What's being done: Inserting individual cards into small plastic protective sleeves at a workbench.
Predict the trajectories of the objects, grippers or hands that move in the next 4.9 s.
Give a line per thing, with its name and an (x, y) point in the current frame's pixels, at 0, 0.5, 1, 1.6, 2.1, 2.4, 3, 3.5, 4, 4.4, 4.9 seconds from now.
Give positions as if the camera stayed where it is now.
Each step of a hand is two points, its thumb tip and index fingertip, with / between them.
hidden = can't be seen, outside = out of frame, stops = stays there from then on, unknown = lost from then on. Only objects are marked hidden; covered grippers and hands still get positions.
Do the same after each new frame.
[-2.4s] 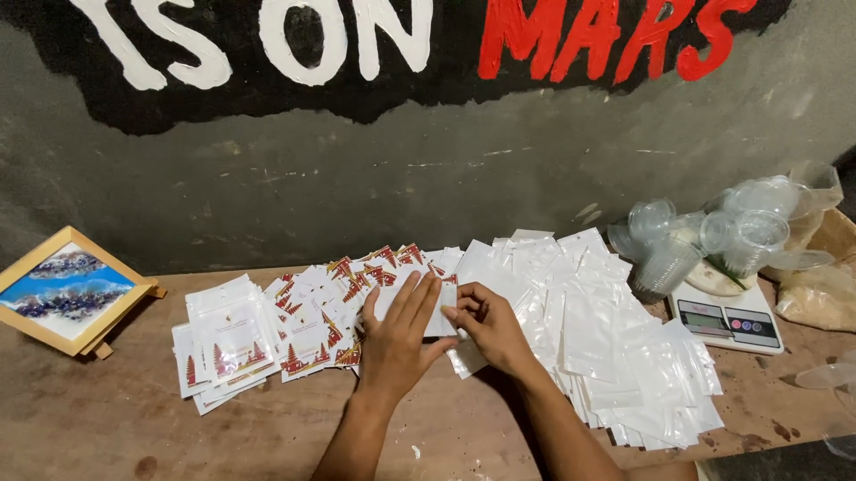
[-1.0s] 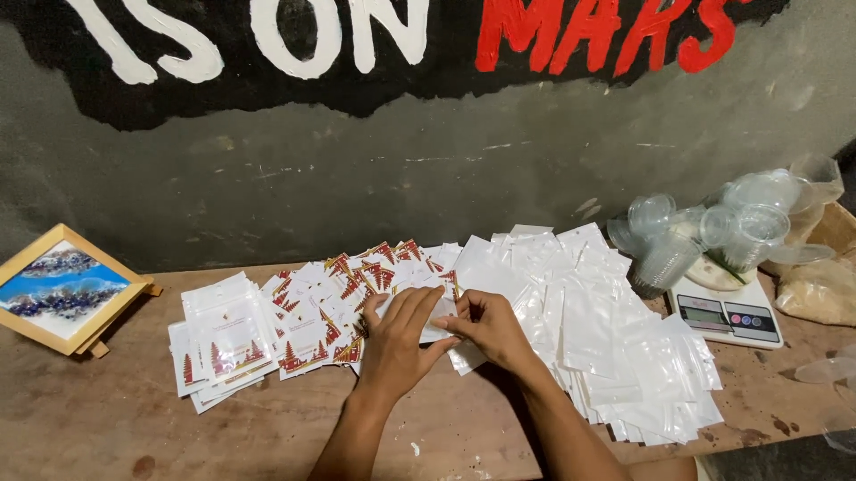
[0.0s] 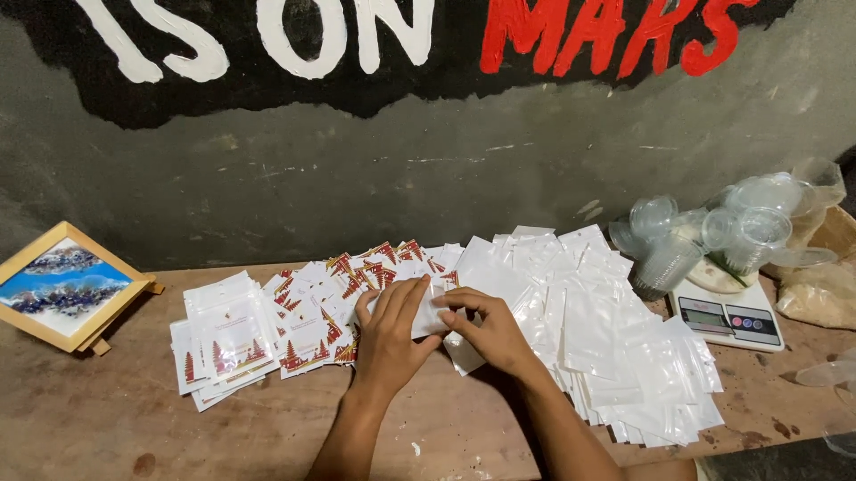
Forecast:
small plastic sleeve: (412, 309) (379, 296) (385, 299) (385, 300) (403, 307) (400, 302) (394, 301) (397, 302) (397, 304) stops
white card with red temple print: hidden hidden hidden (476, 293) (471, 292) (463, 292) (458, 291) (457, 300) (448, 307) (444, 309) (439, 310)
left hand: (436, 331)/(427, 281) (410, 306)/(391, 268) (418, 311)/(398, 271) (416, 312)/(395, 269) (434, 327)/(420, 275) (428, 325)/(417, 273) (422, 323)/(412, 273) (432, 324)/(415, 273) (433, 324)/(418, 278) (428, 327)/(423, 279) (433, 330)/(429, 280)
right hand: (437, 313)/(433, 302) (460, 309)/(446, 280) (453, 309)/(443, 300) (480, 292)/(477, 286) (472, 312)/(478, 317) (459, 316)/(472, 305) (455, 315)/(459, 267) (451, 310)/(449, 287) (443, 319)/(437, 296) (443, 320)/(436, 298) (444, 327)/(441, 293)

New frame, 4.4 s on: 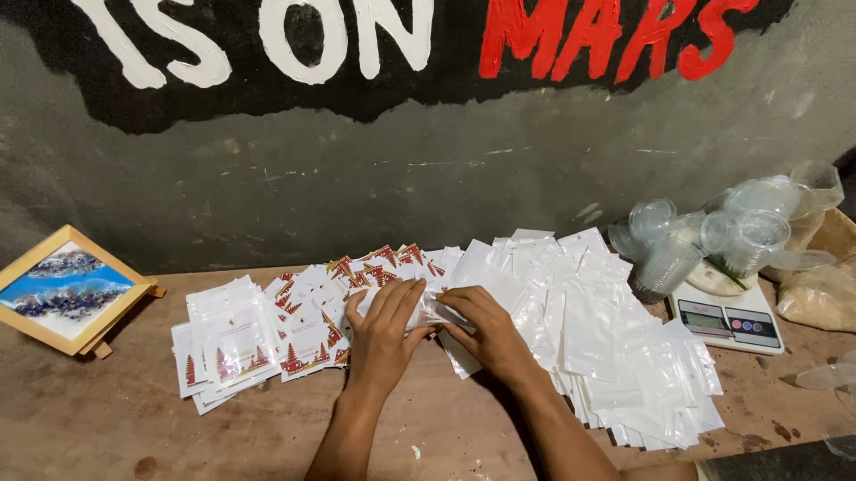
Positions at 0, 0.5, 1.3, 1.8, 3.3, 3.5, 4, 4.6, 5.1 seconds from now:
small plastic sleeve: (400, 307) (404, 309) (397, 304) (406, 308) (429, 315) (432, 316) (440, 321) (426, 315) (435, 307)
white card with red temple print: (444, 311) (439, 313) (430, 303) (421, 308) (426, 317) (429, 317) (437, 322) (426, 318) (432, 314)
left hand: (429, 329)/(423, 282) (434, 332)/(429, 283) (429, 328)/(414, 277) (438, 331)/(424, 280) (445, 340)/(428, 282) (451, 341)/(430, 285) (456, 349)/(441, 293) (458, 342)/(418, 283) (446, 328)/(427, 296)
right hand: (443, 323)/(437, 301) (444, 330)/(442, 296) (449, 299)/(449, 275) (448, 306)/(445, 281) (441, 313)/(446, 308) (440, 315)/(448, 310) (439, 317)/(470, 326) (454, 301)/(445, 302) (463, 296)/(456, 300)

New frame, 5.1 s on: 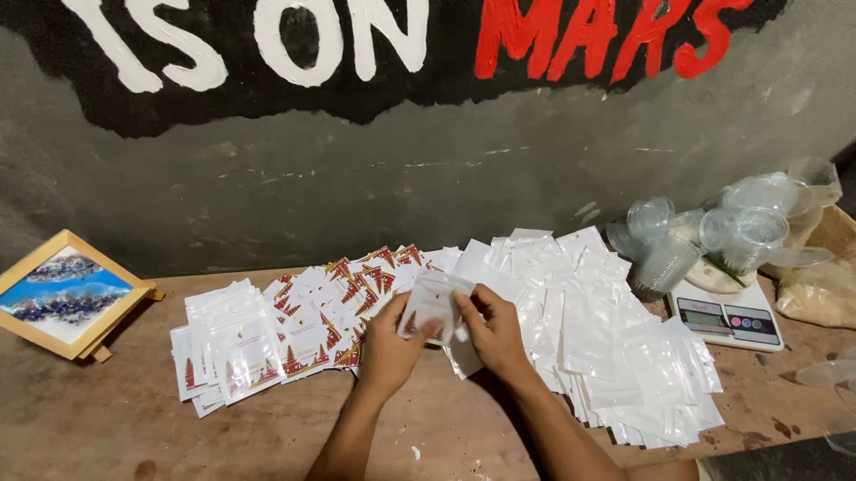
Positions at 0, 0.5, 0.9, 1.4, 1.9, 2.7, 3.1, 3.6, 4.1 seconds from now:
small plastic sleeve: (433, 309) (430, 331) (438, 331) (437, 329) (434, 334) (434, 335) (433, 336) (412, 320) (449, 283)
white card with red temple print: (431, 315) (432, 342) (441, 342) (438, 339) (434, 344) (434, 345) (433, 345) (414, 329) (446, 295)
left hand: (444, 330)/(425, 298) (429, 295)/(426, 317) (429, 300)/(431, 297) (422, 300)/(428, 297) (420, 299)/(428, 303) (409, 303)/(423, 303) (404, 303)/(423, 305) (381, 291)/(402, 279) (402, 294)/(414, 275)
right hand: (461, 297)/(454, 301) (448, 302)/(448, 312) (448, 275)/(438, 294) (438, 288)/(439, 304) (430, 287)/(427, 295) (443, 285)/(442, 322) (452, 284)/(434, 316) (420, 323)/(420, 308) (466, 286)/(479, 269)

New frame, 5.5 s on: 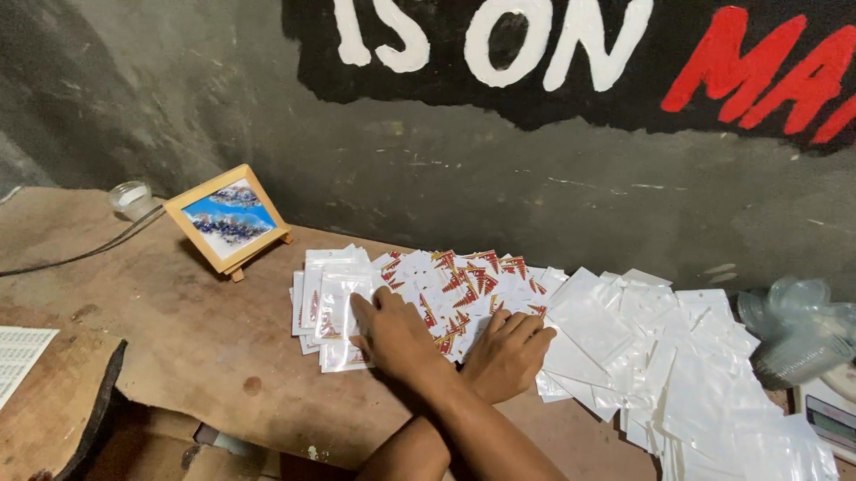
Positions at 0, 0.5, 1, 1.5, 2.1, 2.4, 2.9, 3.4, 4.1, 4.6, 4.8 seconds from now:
small plastic sleeve: (348, 318) (348, 320) (359, 339) stops
white card with red temple print: (346, 333) (348, 335) (359, 350) stops
small plastic sleeve: (588, 315) (588, 315) (588, 315) (588, 315) (598, 308) (583, 310) (544, 312) (550, 322) (534, 317) (526, 326) (524, 326)
left hand: (540, 340)/(548, 340) (539, 339)/(550, 336) (522, 334)/(526, 326) (535, 329)/(542, 315) (546, 340)/(554, 300) (531, 323)/(535, 313) (530, 310)/(519, 324) (536, 320)/(525, 291) (551, 361)/(553, 299) (542, 358)/(551, 308) (537, 348)/(548, 309)
right hand: (356, 338)/(361, 310) (366, 338)/(367, 303) (512, 315)/(513, 296) (570, 325)/(603, 313) (570, 328)/(578, 332) (581, 326)/(623, 303) (554, 336)/(574, 294) (576, 325)/(590, 293) (555, 333)/(561, 342) (546, 340)/(541, 333) (543, 345)/(540, 323)

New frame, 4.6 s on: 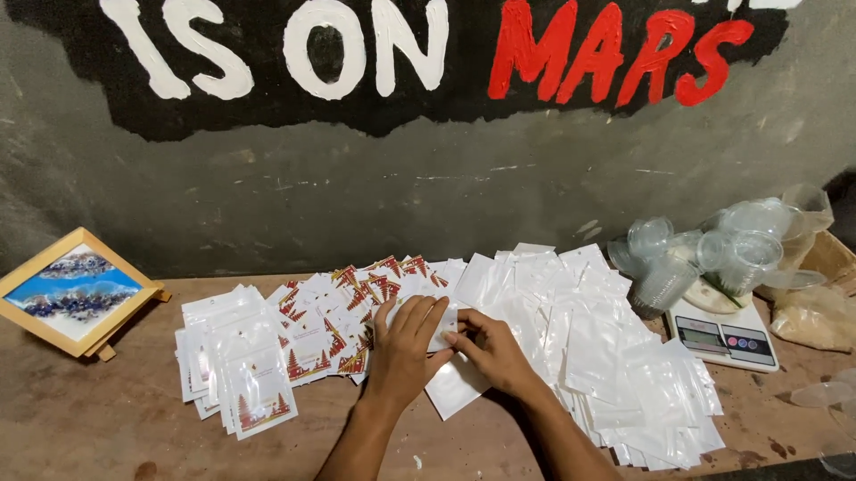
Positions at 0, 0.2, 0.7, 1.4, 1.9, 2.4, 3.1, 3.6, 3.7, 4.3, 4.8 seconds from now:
small plastic sleeve: (423, 325) (421, 324) (401, 311) (391, 312) (387, 307) (409, 317) stops
white card with red temple print: hidden hidden hidden (439, 331) (472, 319) (469, 321) (463, 315) (461, 313) (462, 317) (452, 325) (447, 327)
left hand: (451, 349)/(445, 300) (444, 341)/(442, 302) (444, 329)/(402, 281) (432, 323)/(401, 281) (427, 318)/(389, 279) (447, 342)/(420, 286) (444, 343)/(422, 287) (445, 347)/(423, 288) (446, 348)/(423, 289) (444, 346)/(427, 292) (443, 351)/(435, 300)
right hand: (447, 332)/(444, 325) (445, 337)/(441, 316) (446, 345)/(454, 345) (430, 348)/(427, 342) (471, 327)/(478, 329) (470, 336)/(481, 333) (456, 339)/(467, 291) (458, 332)/(462, 302) (458, 331)/(462, 305) (451, 337)/(451, 315) (445, 345)/(449, 321)

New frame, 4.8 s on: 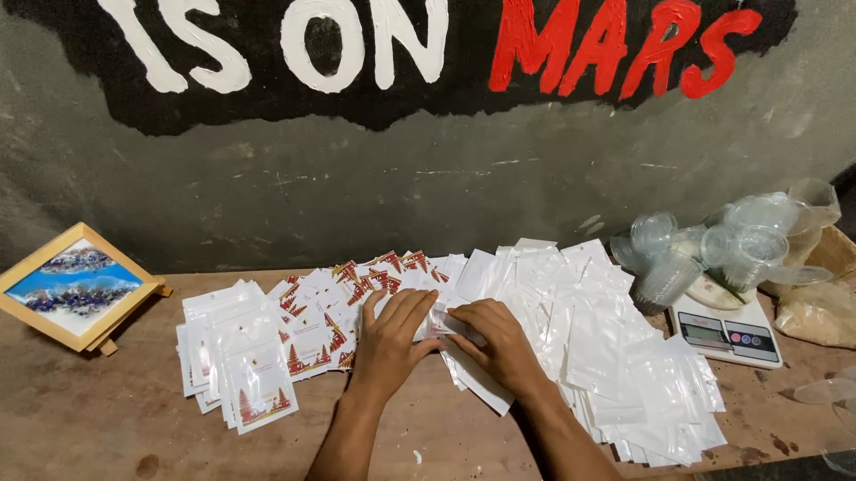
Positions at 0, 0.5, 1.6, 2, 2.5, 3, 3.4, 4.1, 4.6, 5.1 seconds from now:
small plastic sleeve: (409, 317) (412, 319) (406, 313) (406, 313) (413, 317) (419, 319) (427, 318) (441, 327) (448, 333) (449, 335)
white card with red temple print: (448, 322) (448, 326) (442, 311) (440, 312) (429, 318) (425, 320) (432, 318) (441, 328) (447, 334) (447, 336)
left hand: (444, 346)/(436, 295) (446, 350)/(439, 296) (445, 337)/(422, 285) (449, 335)/(422, 284) (453, 340)/(429, 288) (458, 351)/(440, 294) (442, 346)/(427, 281) (452, 356)/(447, 300) (458, 363)/(454, 308) (460, 364)/(456, 310)
right hand: (446, 340)/(450, 316) (448, 342)/(454, 316) (468, 325)/(465, 284) (463, 334)/(463, 286) (451, 346)/(450, 296) (458, 322)/(449, 296) (459, 318)/(458, 310) (450, 327)/(469, 344) (450, 331)/(466, 337) (450, 331)/(466, 335)

